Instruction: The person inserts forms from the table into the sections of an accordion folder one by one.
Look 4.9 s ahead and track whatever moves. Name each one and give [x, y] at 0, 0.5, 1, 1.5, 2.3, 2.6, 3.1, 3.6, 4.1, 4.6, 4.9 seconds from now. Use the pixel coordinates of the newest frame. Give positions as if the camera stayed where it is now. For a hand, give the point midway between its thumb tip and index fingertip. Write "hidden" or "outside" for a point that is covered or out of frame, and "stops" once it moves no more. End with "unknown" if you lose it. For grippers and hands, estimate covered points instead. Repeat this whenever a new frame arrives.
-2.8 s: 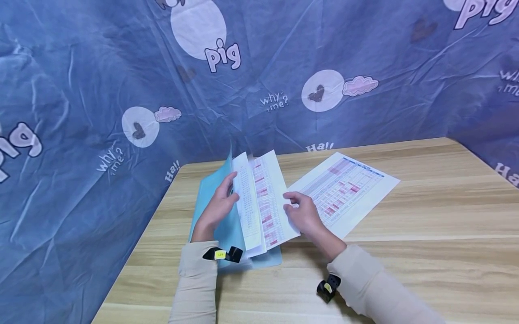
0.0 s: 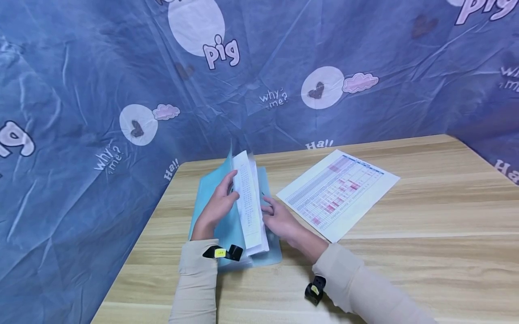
white form with red-marked table: [338, 191] [338, 191] [338, 191] [338, 191] [332, 199] [338, 201] [348, 205] [352, 206] [344, 200] [324, 192] [315, 195]
right hand: [268, 208] [290, 202] [324, 198] [348, 204] [359, 216] [363, 216] [380, 203] [383, 202] [378, 192] [361, 183] [352, 186]

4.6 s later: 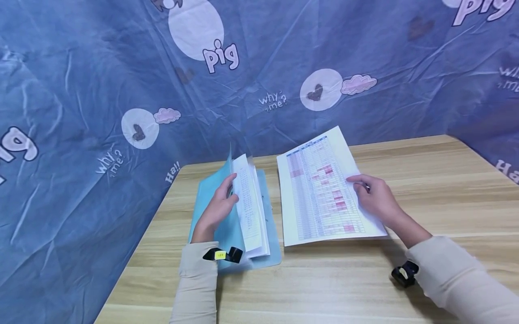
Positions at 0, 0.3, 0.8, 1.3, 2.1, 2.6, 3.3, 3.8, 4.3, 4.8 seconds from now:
white form with red-marked table: [324, 192] [315, 195] [304, 197] [296, 197] [297, 192] [299, 196] [304, 189] [294, 191] [286, 195] [276, 197]
right hand: [360, 183] [351, 186] [340, 186] [332, 187] [333, 181] [335, 186] [338, 181] [331, 182] [320, 185] [310, 186]

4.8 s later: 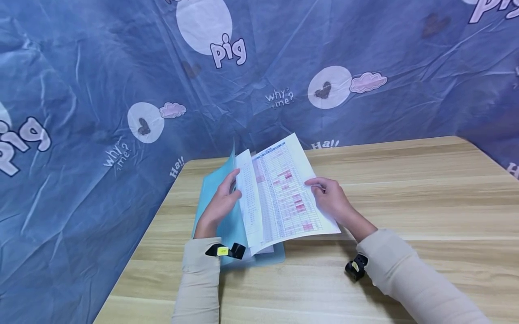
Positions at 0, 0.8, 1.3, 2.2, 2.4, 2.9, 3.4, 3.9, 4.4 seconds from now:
white form with red-marked table: [281, 195] [280, 195] [273, 197] [269, 201] [267, 201] [264, 202] stops
right hand: [316, 185] [312, 187] [295, 190] [277, 191] [275, 192] [269, 195] [265, 198] [261, 199] [265, 198]

